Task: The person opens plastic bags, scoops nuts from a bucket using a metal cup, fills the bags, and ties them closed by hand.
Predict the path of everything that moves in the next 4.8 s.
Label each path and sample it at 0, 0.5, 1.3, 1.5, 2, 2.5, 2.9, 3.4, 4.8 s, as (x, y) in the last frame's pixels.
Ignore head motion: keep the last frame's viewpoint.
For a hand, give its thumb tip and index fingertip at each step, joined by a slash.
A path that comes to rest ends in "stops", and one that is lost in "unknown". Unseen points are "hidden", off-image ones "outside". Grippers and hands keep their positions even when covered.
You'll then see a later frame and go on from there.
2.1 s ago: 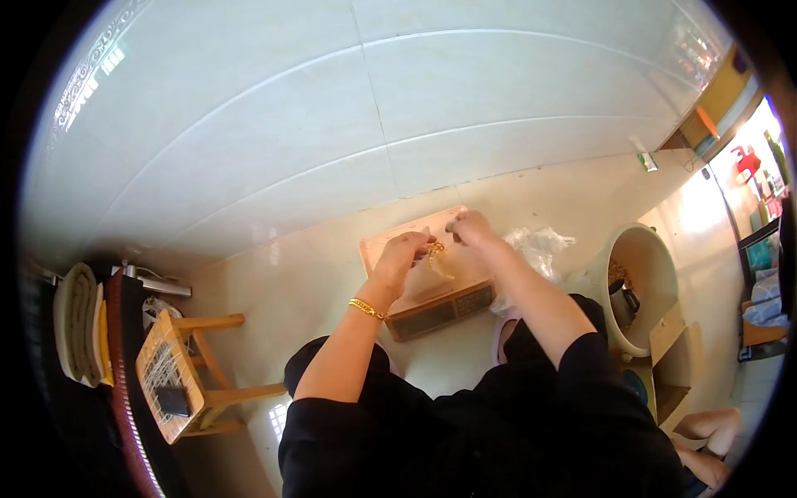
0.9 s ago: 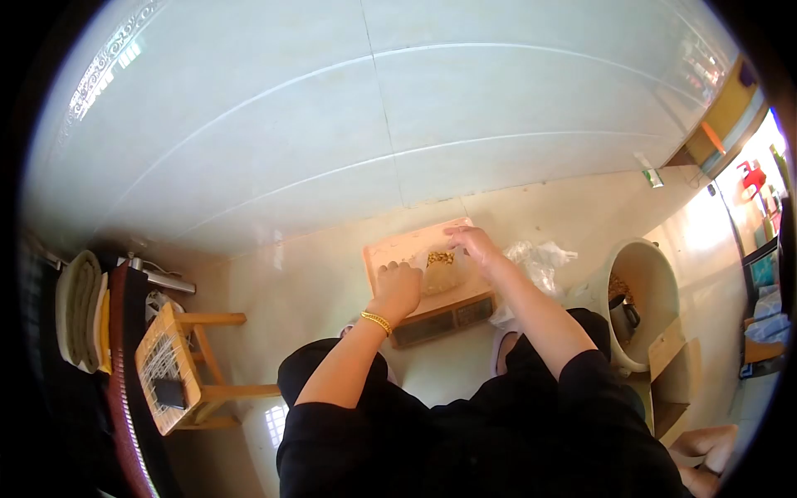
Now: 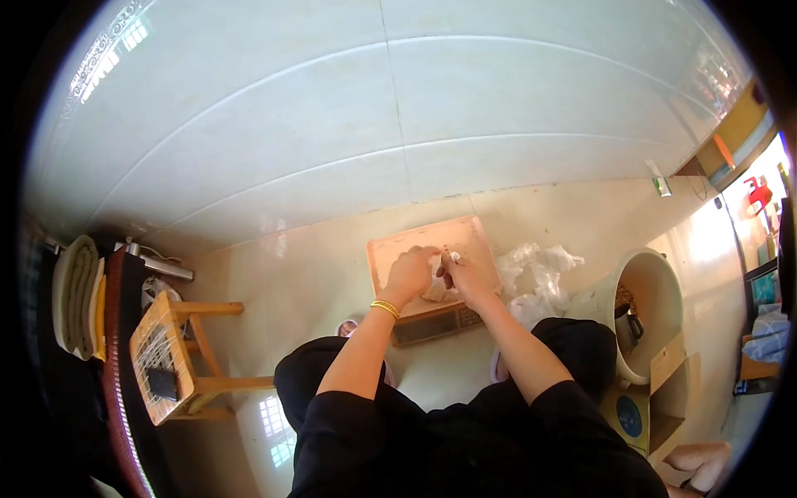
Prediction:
left hand: (428, 258)/(434, 254) (429, 260)/(431, 257) (441, 275)/(439, 272) (434, 274)/(432, 273) (440, 268)/(443, 275) (436, 259)/(437, 263) (402, 260)/(404, 260) (390, 261)/(391, 260) (444, 277)/(443, 276)
right hand: (442, 258)/(441, 277) (456, 252)/(451, 262) (443, 263)/(441, 267) (443, 269)/(442, 266) (450, 265)/(449, 257) (447, 267)/(440, 243) (471, 277)/(471, 277) (479, 279)/(482, 284) (443, 270)/(443, 274)

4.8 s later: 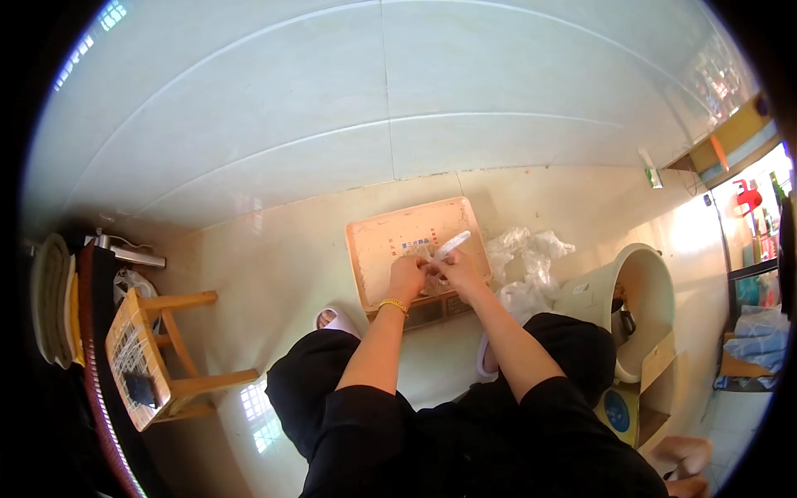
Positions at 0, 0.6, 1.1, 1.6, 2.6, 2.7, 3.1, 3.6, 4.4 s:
clear plastic bag of nuts: (431, 271) (430, 267) (433, 269) (433, 268) (448, 262) (443, 262) (446, 259) (692, 332) hidden
left hand: (432, 267)/(431, 266) (427, 266)/(425, 267) (425, 266)/(428, 264) (423, 272)/(426, 270) (430, 258)/(431, 239) (422, 290)/(425, 272) (414, 284)/(415, 267) (396, 307)/(397, 290) (395, 300)/(393, 286)
right hand: (433, 259)/(432, 263) (438, 268)/(436, 264) (437, 265)/(436, 264) (439, 272)/(439, 267) (420, 283)/(418, 262) (422, 279)/(421, 264) (464, 243)/(464, 235) (719, 324)/(718, 322) (645, 385)/(644, 383)

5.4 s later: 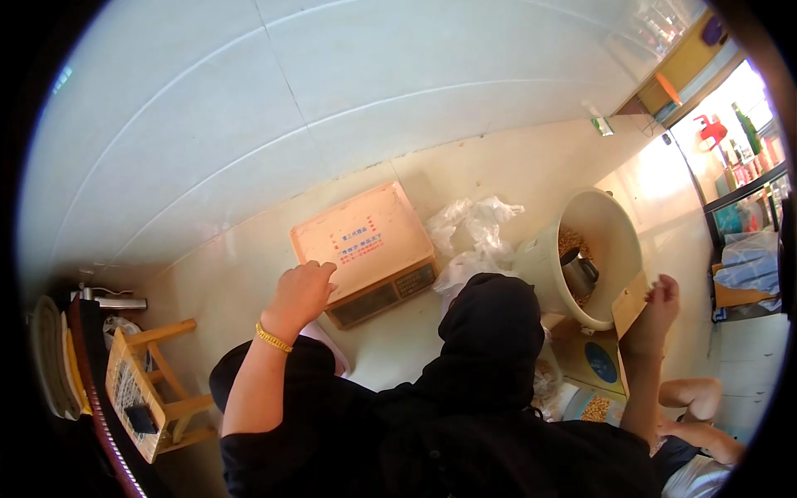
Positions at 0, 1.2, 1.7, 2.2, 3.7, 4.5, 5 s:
thin transparent plastic bag: hidden (464, 260) (469, 212) (369, 207) (520, 298) (505, 291) (510, 312)
left hand: (334, 286)/(330, 271) (341, 291)/(337, 277) (346, 281)/(344, 264) (351, 233)/(330, 195) (350, 252)/(361, 258) (365, 266)/(370, 269) (378, 273)/(379, 274)
right hand: (656, 285)/(657, 279) (451, 292)/(444, 283) (494, 194)/(488, 191) (413, 142)/(393, 152) (517, 316)/(515, 317) (521, 323)/(518, 305) (508, 362)/(515, 351)

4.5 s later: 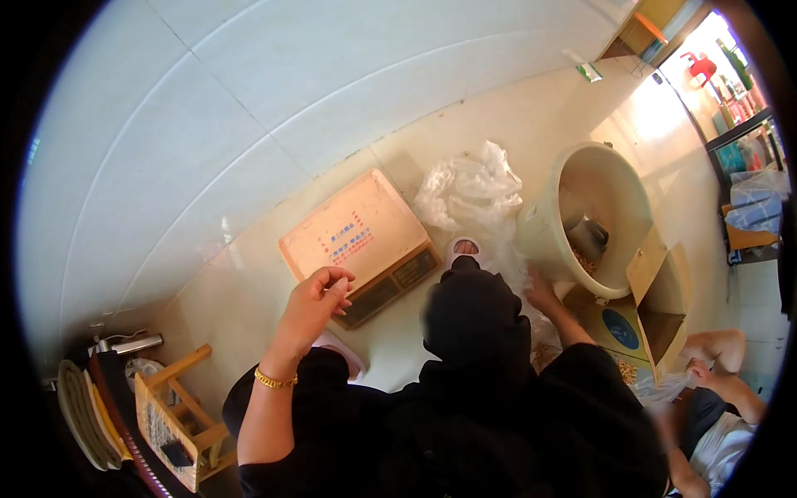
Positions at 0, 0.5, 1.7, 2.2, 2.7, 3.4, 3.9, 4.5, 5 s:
thin transparent plastic bag: (511, 264) (521, 283) (305, 230) (313, 226) (316, 232) (302, 257) (240, 222) (322, 265) (313, 249)
left hand: (344, 279)/(351, 279) (359, 284)/(363, 282) (263, 255)/(276, 257) (270, 251)/(243, 235) (283, 258)/(275, 239) (229, 259)/(238, 250) (197, 281)/(198, 268) (272, 275)/(272, 266) (265, 268)/(254, 238)
right hand: (532, 296)/(527, 277) (525, 336)/(531, 323) (348, 178)/(347, 185) (343, 183)/(336, 190) (334, 190)/(330, 190) (343, 217)/(324, 176) (335, 174)/(307, 160) (362, 211)/(357, 207) (374, 203)/(369, 197)

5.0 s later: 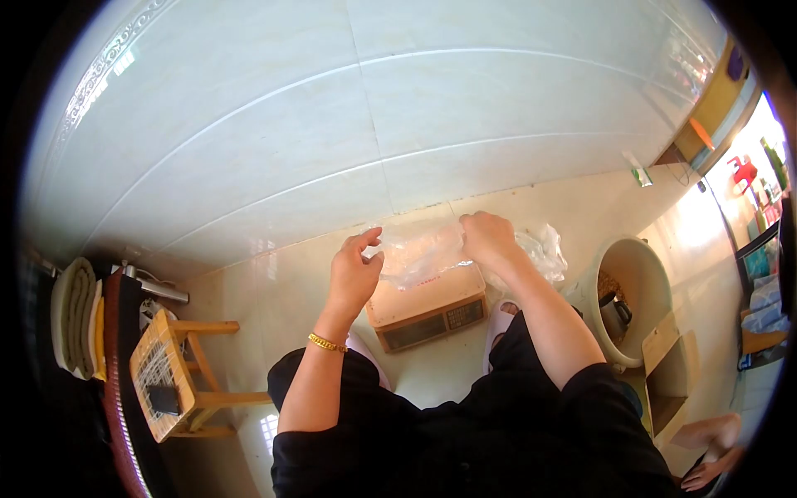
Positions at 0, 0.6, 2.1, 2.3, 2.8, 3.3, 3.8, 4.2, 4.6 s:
thin transparent plastic bag: (421, 255) (453, 240) (444, 255) (440, 255) (436, 252) (441, 240) (443, 240) (449, 245) (452, 246)
metal cup: (615, 314) hidden (588, 319) (587, 315) (593, 321) (596, 301) (584, 303) stops
left hand: (381, 255)/(379, 230) (383, 244)/(381, 226) (402, 251)/(400, 236) (401, 250)/(397, 235) (407, 249)/(404, 234) (411, 251)/(410, 237) (415, 248)/(412, 234) (417, 250)/(414, 236) (419, 255)/(417, 241)
right hand: (474, 237)/(469, 233) (564, 235)/(560, 229) (594, 303)/(604, 304) (592, 310)/(601, 307) (590, 339)/(603, 334) (606, 301)/(613, 307) (573, 311)/(579, 318) (585, 308)/(582, 318) (586, 301)/(582, 308)

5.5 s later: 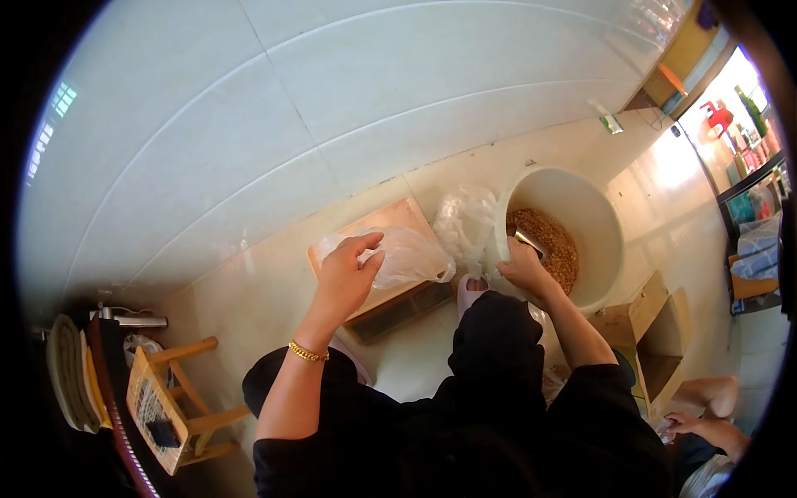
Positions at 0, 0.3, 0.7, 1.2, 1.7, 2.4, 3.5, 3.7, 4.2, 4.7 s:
thin transparent plastic bag: (405, 256) (422, 256) (432, 238) (388, 210) (393, 229) (399, 241) (361, 286) (361, 277) (355, 283) (357, 289)
metal cup: (528, 245) (528, 245) (513, 230) (505, 225) (512, 227) (544, 228) (370, 271) (384, 257) (380, 255) (372, 262)
large pale plastic bucket: (560, 239) (552, 228) stops
left hand: (379, 254)/(379, 235) (410, 246)/(408, 228) (400, 234)/(398, 220) (385, 239)/(382, 224) (388, 242)/(385, 229) (369, 266)/(375, 254) (342, 286)/(352, 268) (342, 293)/(353, 282) (340, 293)/(343, 291) (352, 289)/(352, 286)
right hand: (499, 260)/(501, 245) (493, 249)/(493, 235) (519, 221)/(522, 222) (502, 222)/(517, 230) (529, 229)/(530, 244) (558, 236)/(555, 255) (384, 264)/(391, 264) (385, 264)/(390, 259) (383, 267)/(387, 265) (382, 269)/(387, 268)

